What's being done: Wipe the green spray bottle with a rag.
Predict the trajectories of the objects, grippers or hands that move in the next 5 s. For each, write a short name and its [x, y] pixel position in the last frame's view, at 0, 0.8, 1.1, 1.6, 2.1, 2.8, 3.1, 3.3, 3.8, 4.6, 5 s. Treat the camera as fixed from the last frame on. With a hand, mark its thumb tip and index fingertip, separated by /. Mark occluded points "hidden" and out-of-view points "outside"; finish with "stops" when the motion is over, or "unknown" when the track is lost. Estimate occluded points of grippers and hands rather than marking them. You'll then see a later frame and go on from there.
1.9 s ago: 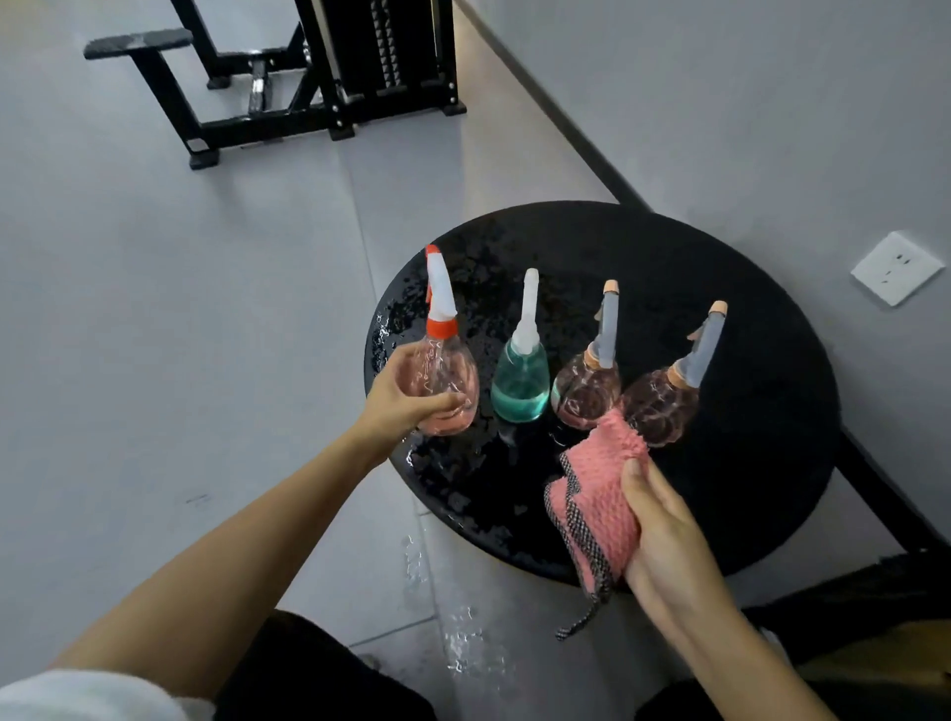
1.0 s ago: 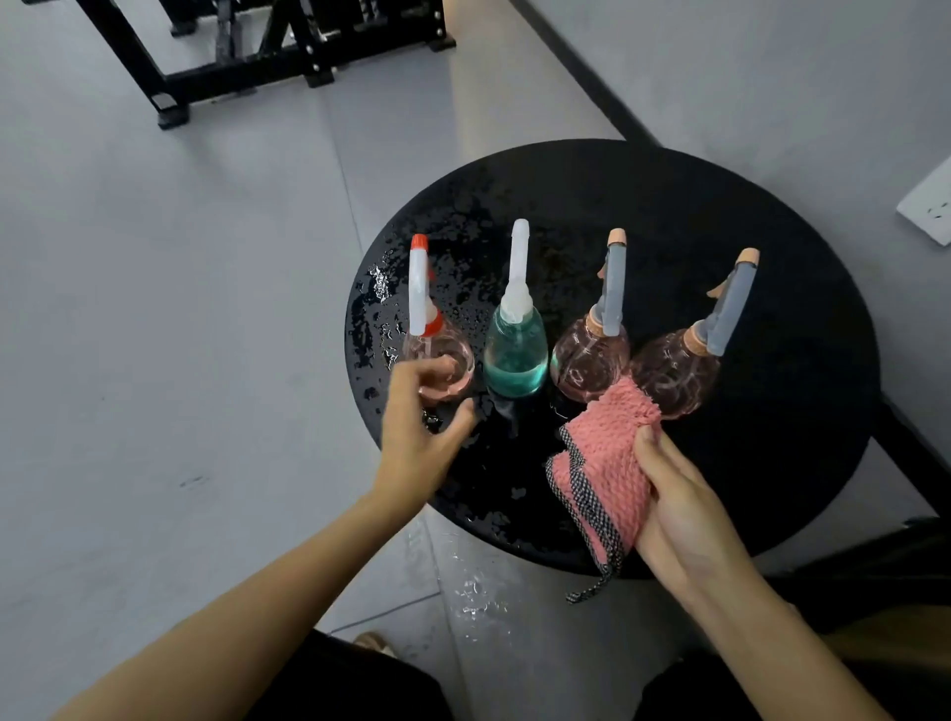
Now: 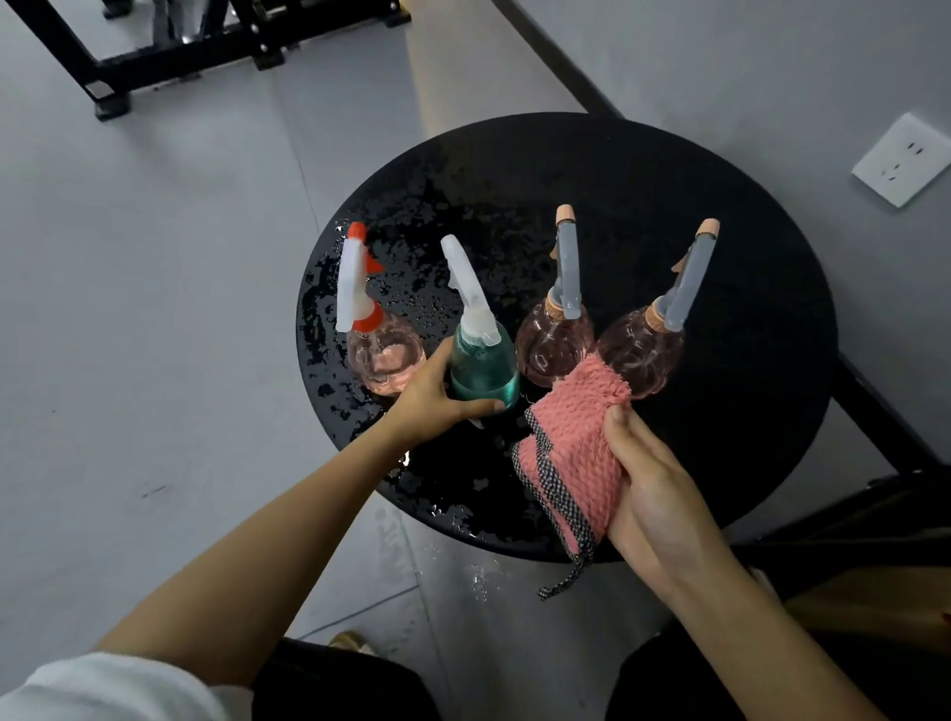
green spray bottle: [481, 361] [525, 362] [536, 358] hidden hidden hidden hidden hidden hidden [493, 564] hidden
pink rag: [572, 450] [629, 372] [604, 451] hidden hidden hidden hidden hidden hidden hidden hidden
left hand: [500, 407]/[482, 342] [527, 407]/[547, 352] [523, 353]/[642, 305] unknown
right hand: [600, 406]/[568, 377] [655, 314]/[629, 179] unknown

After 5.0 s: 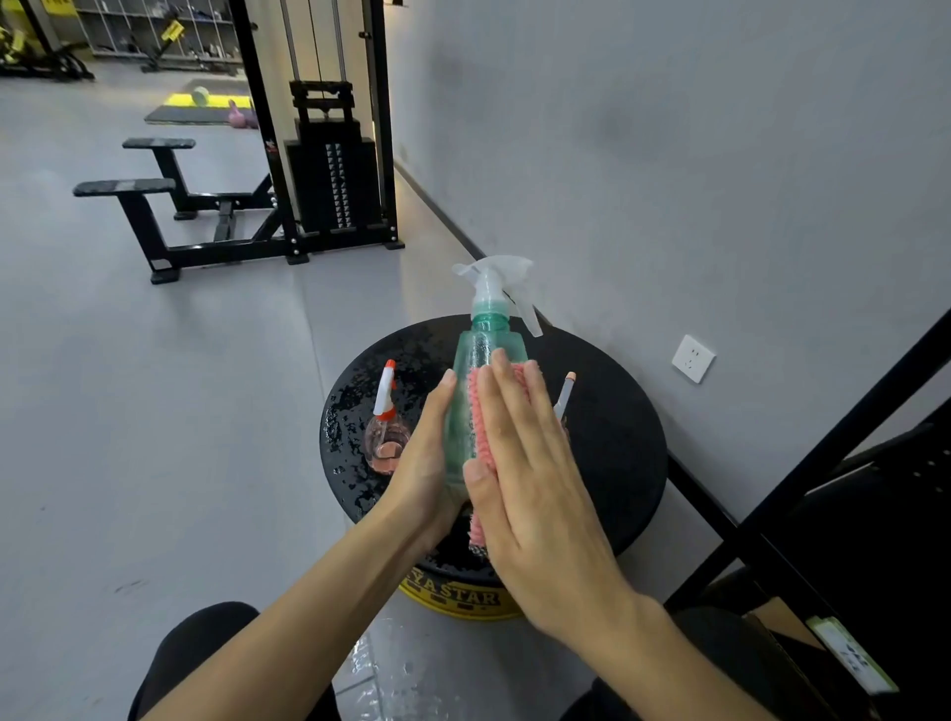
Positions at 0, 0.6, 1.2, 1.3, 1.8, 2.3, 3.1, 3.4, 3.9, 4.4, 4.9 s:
green spray bottle: [468, 389] [480, 378] [471, 409] [486, 416] [476, 409] [485, 386] [518, 443] [517, 441] [521, 454] stops
pink rag: [480, 428] [474, 439] [481, 416] [495, 372] [487, 400] [488, 439] [550, 284] [549, 280] [551, 289] [556, 299] [559, 311]
left hand: [457, 375]/[508, 376] [460, 381]/[514, 394] [472, 384]/[522, 387] [479, 388]/[531, 390] [472, 389]/[527, 394] [469, 396]/[523, 402] [482, 411]/[537, 421] [480, 402]/[535, 415] [484, 402]/[545, 414] [480, 410]/[541, 418] [486, 414]/[550, 420]
right hand: [477, 448]/[484, 362] [474, 468]/[469, 382] [486, 421]/[480, 351] [498, 369]/[499, 309] [489, 405]/[488, 334] [485, 469]/[492, 383] [525, 298]/[520, 245] [488, 324]/[490, 281] [471, 344]/[485, 277] [477, 355]/[497, 279] [493, 347]/[516, 275]

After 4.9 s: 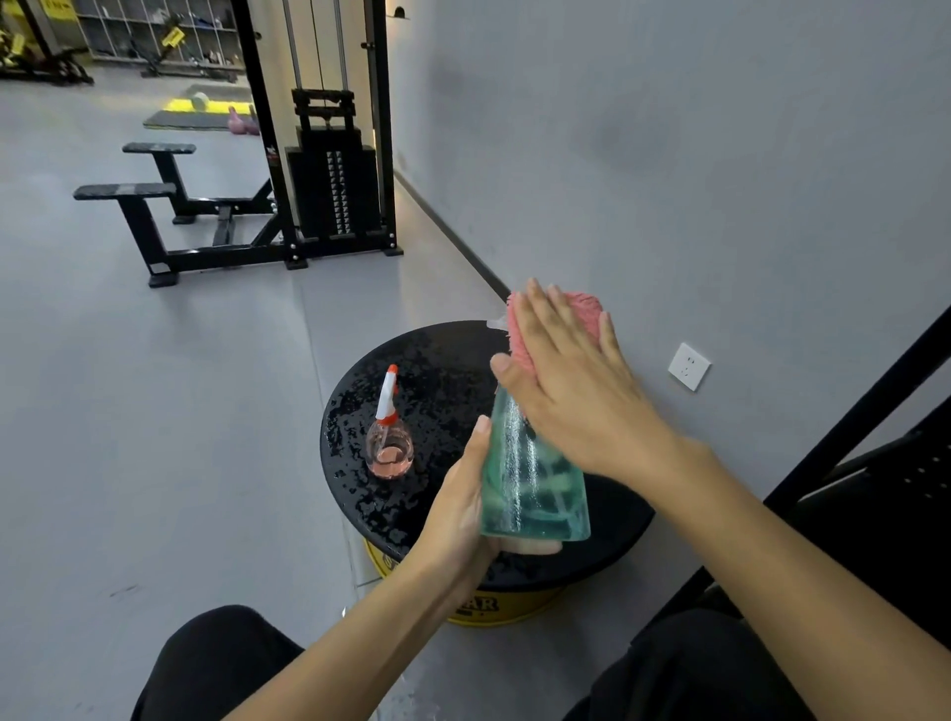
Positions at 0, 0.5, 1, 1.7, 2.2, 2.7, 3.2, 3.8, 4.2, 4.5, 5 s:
green spray bottle: [528, 453] [525, 451] [517, 467] [539, 456] [544, 442] [539, 446] [506, 422] [488, 406] [498, 404] [476, 396] [480, 402]
pink rag: [565, 318] [561, 321] [559, 337] [569, 322] [533, 313] [530, 334] [503, 374] [508, 370] [515, 350] [495, 397] [492, 396]
left hand: [493, 417]/[555, 424] [494, 415]/[558, 423] [488, 414]/[545, 408] [501, 428]/[550, 423] [507, 427]/[557, 427] [508, 424]/[551, 421] [465, 396]/[521, 399] [467, 381]/[526, 384] [482, 381]/[537, 384] [472, 378]/[528, 382] [473, 386]/[526, 380]
right hand: [501, 352]/[522, 283] [504, 359]/[525, 287] [481, 375]/[497, 303] [518, 344]/[507, 292] [537, 317]/[538, 269] [519, 341]/[517, 283] [516, 375]/[479, 333] [497, 384]/[506, 304] [514, 362]/[518, 290] [496, 418]/[493, 334] [499, 412]/[489, 329]

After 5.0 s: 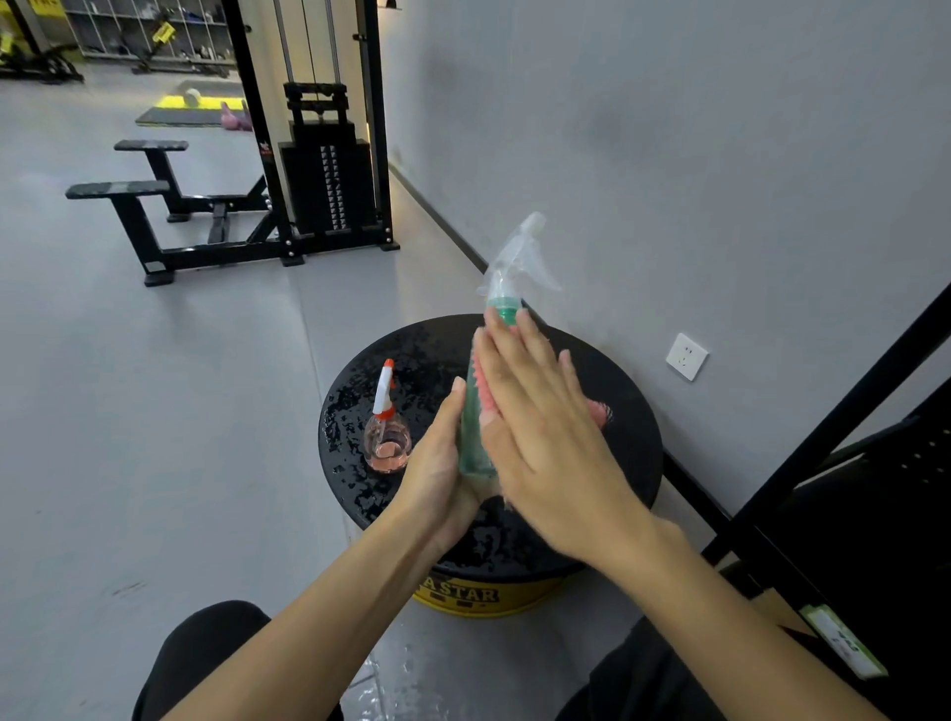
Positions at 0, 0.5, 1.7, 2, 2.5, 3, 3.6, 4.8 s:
green spray bottle: [474, 394] [477, 397] [466, 393] [484, 402] [480, 413] [474, 421] [526, 453] [530, 475]
pink rag: [484, 387] [493, 392] [489, 402] [502, 393] [495, 361] [486, 399] [521, 350] [499, 337]
left hand: [467, 378]/[520, 371] [469, 381]/[528, 387] [455, 393]/[507, 392] [471, 396]/[525, 400] [471, 390]/[531, 398] [475, 399]/[525, 398] [498, 417]/[547, 423] [507, 425]/[553, 435]
right hand: [492, 403]/[481, 320] [492, 379]/[490, 308] [484, 409]/[496, 325] [497, 350]/[498, 295] [493, 360]/[506, 291] [491, 407]/[492, 330] [527, 291]/[536, 250] [487, 348]/[512, 280]

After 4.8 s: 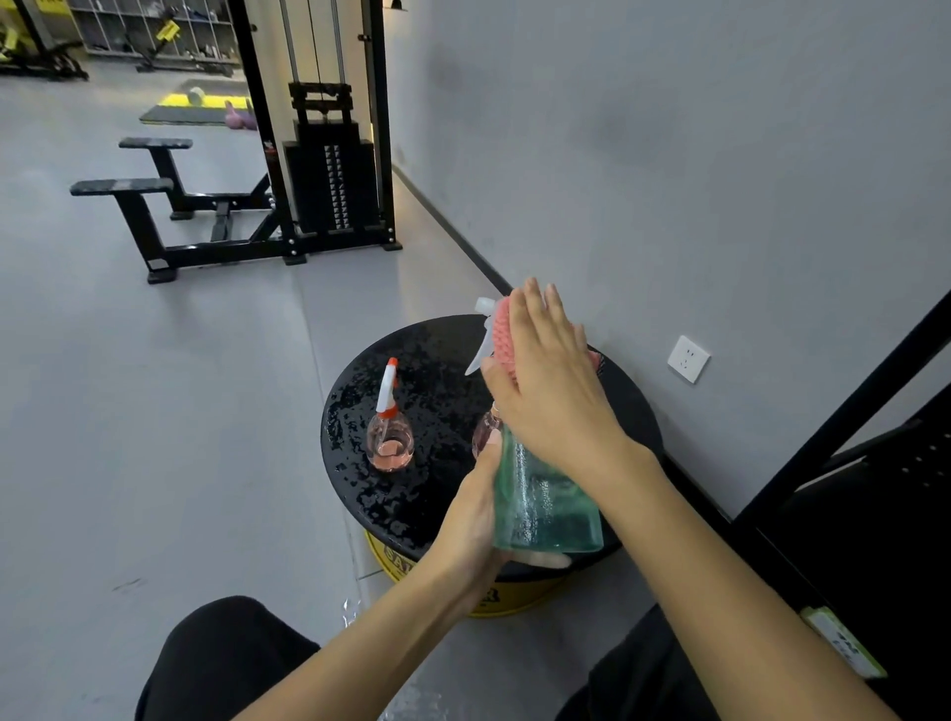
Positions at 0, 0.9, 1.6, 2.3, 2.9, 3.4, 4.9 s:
green spray bottle: [535, 473] [542, 468] [535, 470] [516, 476] [535, 473] [501, 473] [481, 404]
pink rag: [505, 336] [491, 329] [485, 349] [524, 333] [487, 359] [537, 358] [491, 464]
left hand: [513, 423]/[558, 434] [522, 426]/[558, 435] [504, 427]/[552, 433] [490, 423]/[543, 428] [506, 432]/[552, 425] [471, 426]/[525, 430] [477, 402]/[529, 407]
right hand: [493, 346]/[519, 279] [481, 339]/[486, 277] [484, 350]/[479, 294] [487, 380]/[483, 316] [478, 349]/[479, 289] [494, 407]/[482, 339] [493, 443]/[491, 362]

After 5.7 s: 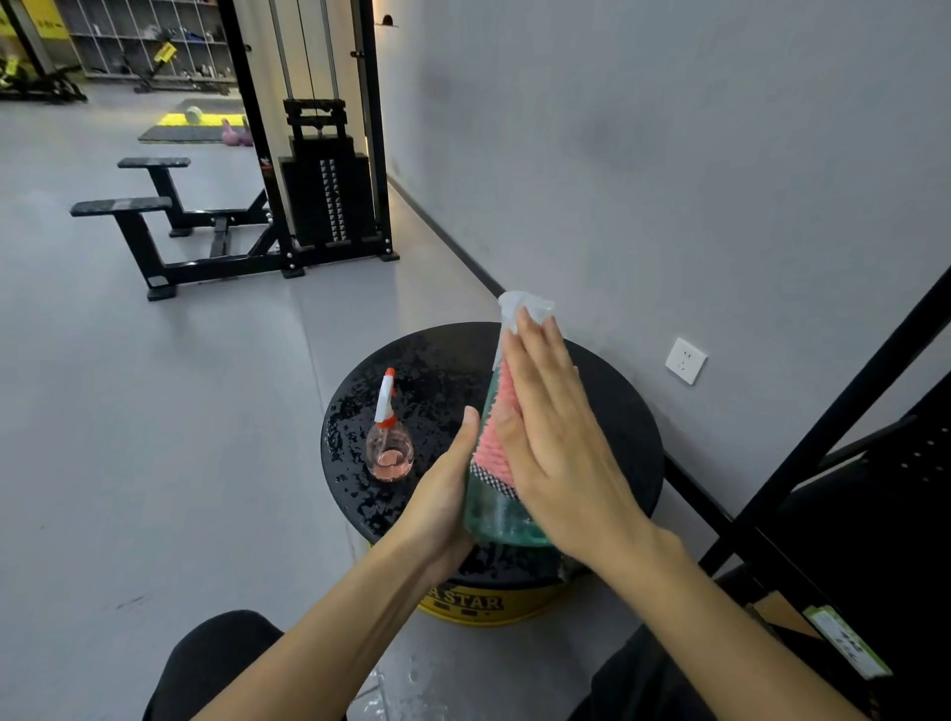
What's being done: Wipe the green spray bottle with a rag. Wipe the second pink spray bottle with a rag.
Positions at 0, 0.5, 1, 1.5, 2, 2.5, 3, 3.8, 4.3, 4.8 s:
green spray bottle: [489, 431] [477, 421] [487, 428] [486, 424] [474, 415] [455, 426] stops
pink rag: [496, 434] [491, 421] [502, 431] [497, 446] [495, 495] [502, 524] [507, 494] [516, 490] [528, 483] [534, 480]
left hand: [474, 407]/[530, 405] [462, 405]/[515, 403] [470, 413]/[523, 414] [481, 420]/[532, 412] [479, 411]/[510, 420] [471, 449]/[456, 435] [461, 459]/[448, 434] [451, 468]/[432, 444] [504, 458]/[478, 412] [514, 468]/[493, 432]
right hand: [501, 391]/[510, 318] [492, 382]/[506, 308] [507, 391]/[521, 316] [497, 410]/[511, 336] [474, 501]/[490, 417] [502, 524]/[495, 482] [503, 498]/[495, 460] [512, 489]/[504, 455] [525, 483]/[518, 448] [531, 479]/[524, 447]

